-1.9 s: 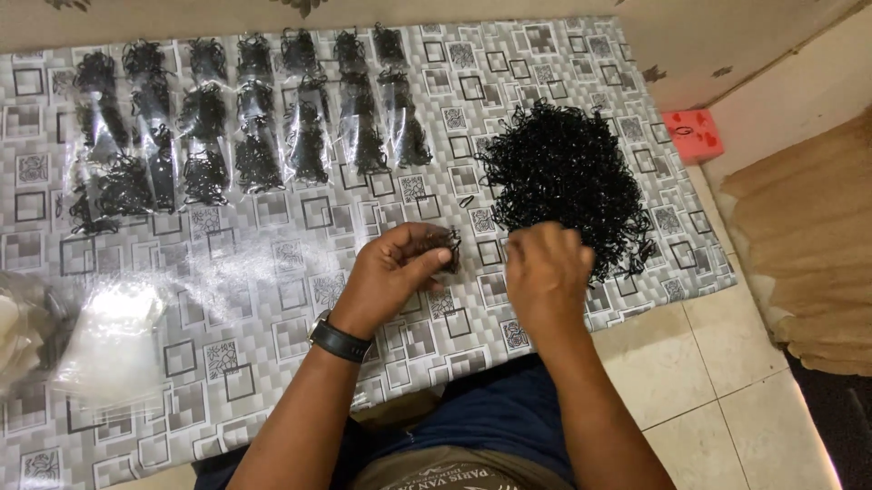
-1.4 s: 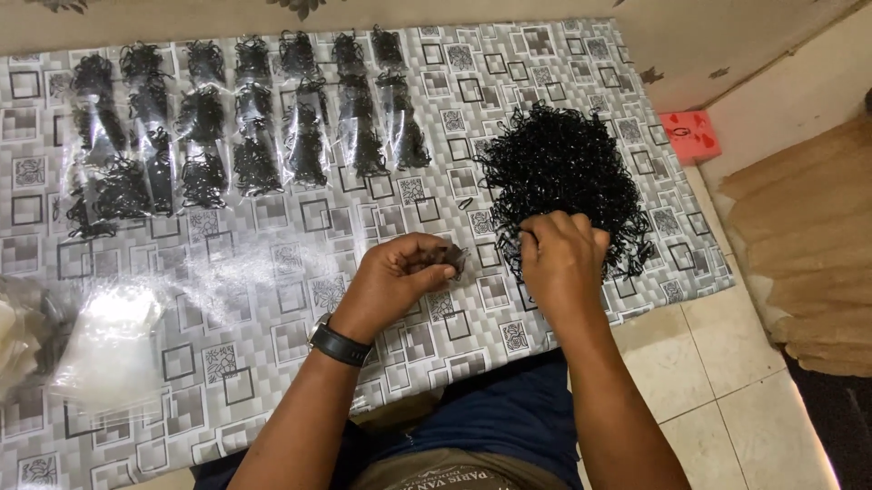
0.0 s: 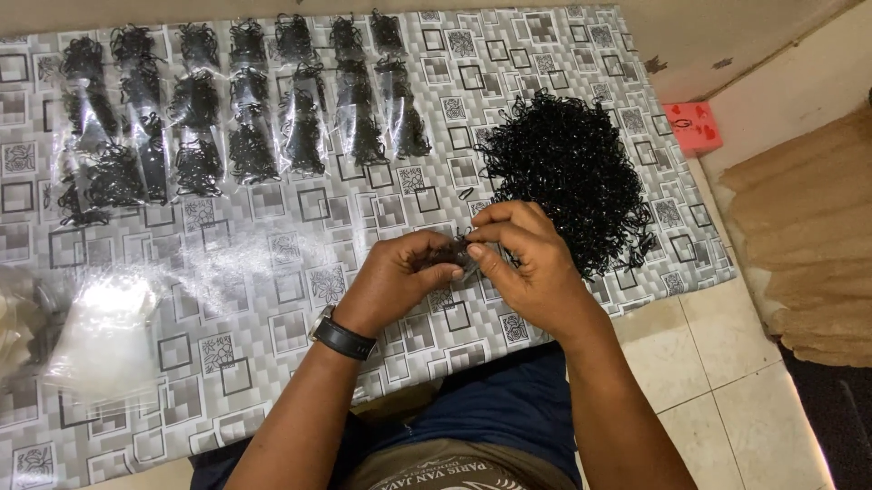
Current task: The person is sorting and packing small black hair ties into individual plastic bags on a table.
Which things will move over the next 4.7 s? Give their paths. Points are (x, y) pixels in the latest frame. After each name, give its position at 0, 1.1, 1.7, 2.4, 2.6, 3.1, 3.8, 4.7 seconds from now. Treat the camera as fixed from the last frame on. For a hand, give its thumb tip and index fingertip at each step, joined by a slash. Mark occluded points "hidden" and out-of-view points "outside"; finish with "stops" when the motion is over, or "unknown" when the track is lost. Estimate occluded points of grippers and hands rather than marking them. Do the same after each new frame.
clear bag filled with black hair ties: (447, 257) (441, 248) (442, 242) (433, 242) (423, 236) (192, 166) (327, 135) (331, 140)
left hand: (461, 270)/(460, 248) (462, 268)/(463, 243) (449, 248)/(446, 225) (421, 224)/(432, 215) (411, 217)/(422, 209) (167, 140)/(166, 133) (320, 113)/(309, 102) (342, 346)/(339, 312)
right hand: (472, 246)/(467, 244) (465, 250)/(463, 231) (482, 242)/(469, 215) (455, 235)/(471, 206) (453, 236)/(469, 208) (450, 240)/(468, 213) (451, 237)/(466, 211) (494, 241)/(532, 194)

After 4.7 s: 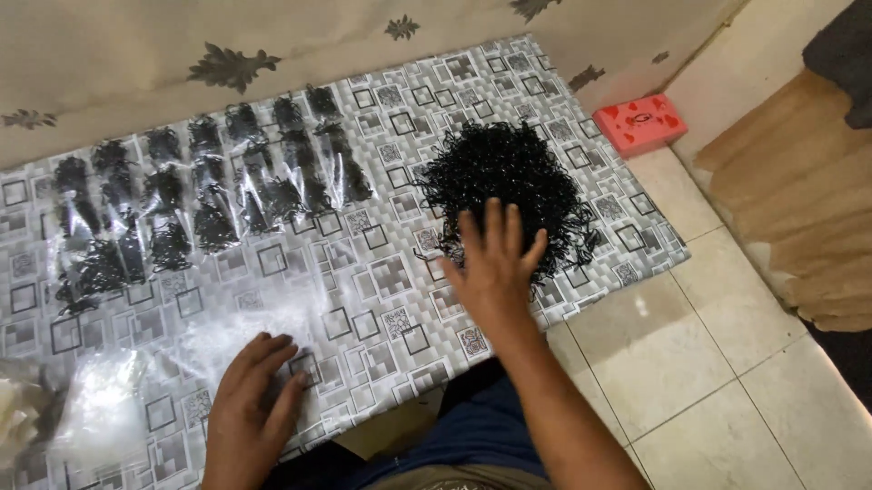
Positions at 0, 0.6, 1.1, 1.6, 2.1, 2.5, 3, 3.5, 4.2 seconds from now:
small clear plastic bag: hidden hidden hidden hidden hidden (95, 403) (92, 407) (86, 410) (301, 306)
left hand: (302, 380)/(297, 349) (297, 383)/(294, 357) (297, 383)/(295, 355) (295, 385)/(291, 359) (225, 413)/(207, 390) (119, 433)/(95, 425) (102, 432)/(86, 434) (66, 437)/(53, 440) (305, 308)/(302, 282)
right hand: (438, 260)/(463, 211) (517, 238)/(544, 206) (516, 262)/(517, 232) (483, 267)/(474, 256) (456, 264)/(453, 241) (497, 225)/(501, 203) (486, 239)/(491, 210) (498, 216)/(494, 205) (494, 227)/(493, 207)

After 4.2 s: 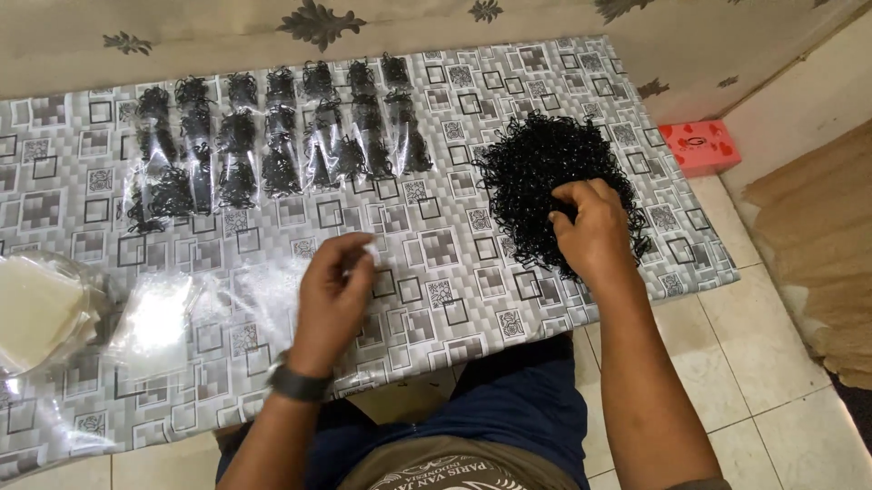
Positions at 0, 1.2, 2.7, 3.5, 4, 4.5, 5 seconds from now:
small clear plastic bag: (362, 259) (427, 243) (438, 241) (439, 252) (411, 243) stops
left hand: (367, 261)/(368, 236) (427, 229)/(427, 233) (416, 228)/(431, 208) (450, 264)/(445, 216) (428, 247)/(403, 203) (427, 247)/(399, 203) (423, 245)/(393, 202)
right hand: (553, 218)/(556, 198) (436, 237)/(441, 242) (444, 242)/(430, 247) (458, 250)/(437, 234) (541, 227)/(544, 219) (560, 194)/(565, 191) (540, 212)/(541, 205)

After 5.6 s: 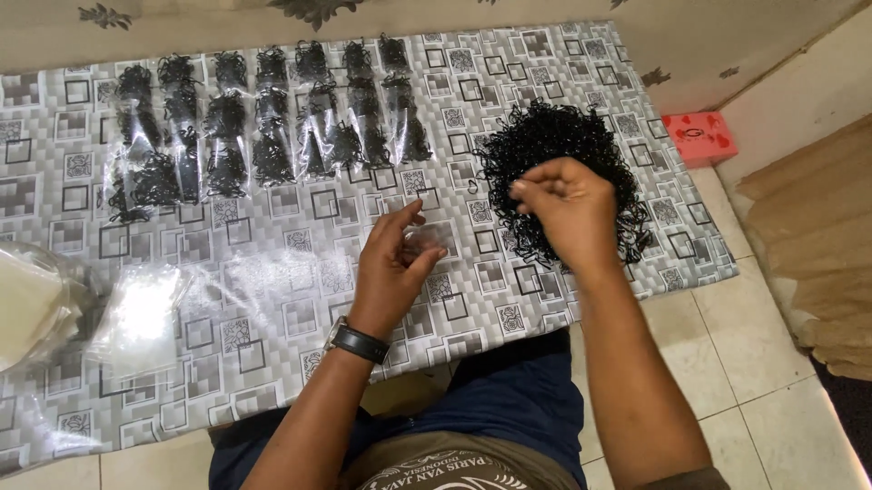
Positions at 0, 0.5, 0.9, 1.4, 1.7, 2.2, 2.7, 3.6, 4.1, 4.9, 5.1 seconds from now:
small clear plastic bag: (422, 240) (415, 238) (415, 234) (416, 234) (422, 241) (427, 239) (404, 217) (354, 222) (354, 221) (363, 225) (362, 224)
pinch of black hair ties: hidden hidden hidden hidden (489, 197) (450, 216) (429, 179) hidden hidden hidden hidden
left hand: (439, 252)/(417, 202) (440, 249)/(414, 199) (434, 247)/(406, 199) (435, 247)/(407, 198) (443, 251)/(417, 201) (444, 249)/(420, 200) (430, 224)/(397, 171) (381, 224)/(344, 186) (380, 227)/(342, 187) (389, 233)/(354, 190) (389, 232)/(354, 190)
right hand: (515, 188)/(523, 177) (444, 192)/(438, 185) (539, 213)/(553, 191) (558, 193)/(557, 183) (497, 201)/(494, 189) (461, 213)/(450, 207) (435, 177)/(424, 170) (468, 208)/(474, 188) (440, 221)/(450, 200) (566, 172)/(553, 163) (562, 172)/(554, 162)

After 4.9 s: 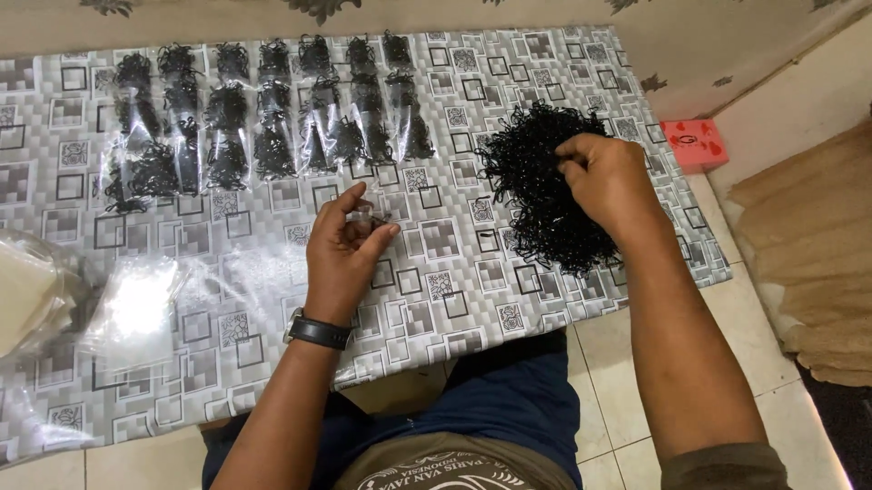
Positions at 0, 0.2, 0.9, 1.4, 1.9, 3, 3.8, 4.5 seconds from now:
small clear plastic bag: (365, 219) (365, 218) (365, 220) (383, 230) (383, 223) (374, 220) (375, 220) (368, 215)
pinch of black hair ties: hidden hidden hidden (462, 170) (400, 193) (387, 188) (388, 214) hidden
left hand: (391, 227)/(357, 184) (391, 227)/(357, 184) (391, 226)/(358, 184) (410, 239)/(381, 189) (403, 233)/(371, 186) (399, 229)/(366, 184) (399, 228)/(365, 183) (391, 227)/(357, 183)
right hand: (568, 172)/(555, 162) (564, 171)/(556, 161) (564, 197)/(557, 186) (468, 180)/(467, 164) (407, 189)/(404, 182) (403, 189)/(399, 190) (390, 182)/(384, 184) (495, 200)/(501, 198)

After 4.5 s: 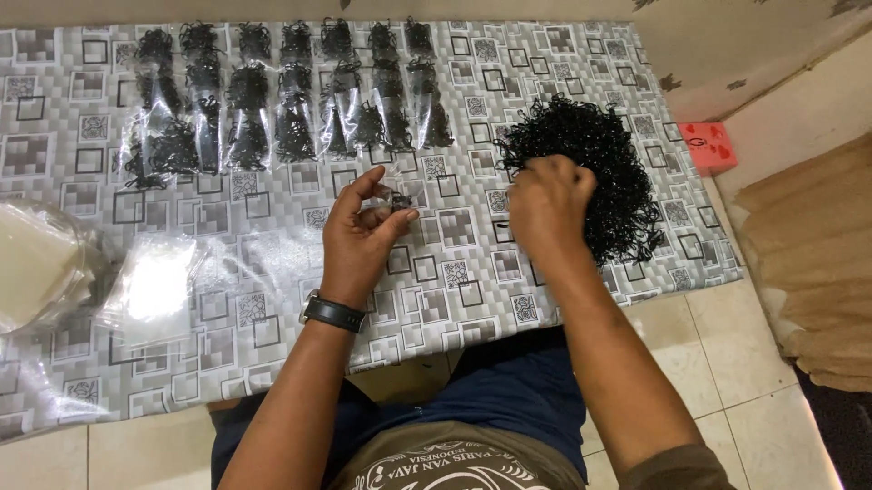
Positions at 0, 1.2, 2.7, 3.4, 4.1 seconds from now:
small clear plastic bag: (390, 201) (392, 205) (404, 214) stops
left hand: (412, 214)/(380, 169) (414, 217)/(382, 172) (428, 224)/(402, 175) (428, 224)/(403, 174) (425, 221)/(396, 173)
right hand: (512, 193)/(518, 191) (571, 201)/(574, 181) (443, 196)/(436, 195) (439, 193)/(431, 190) (456, 172)/(444, 164)

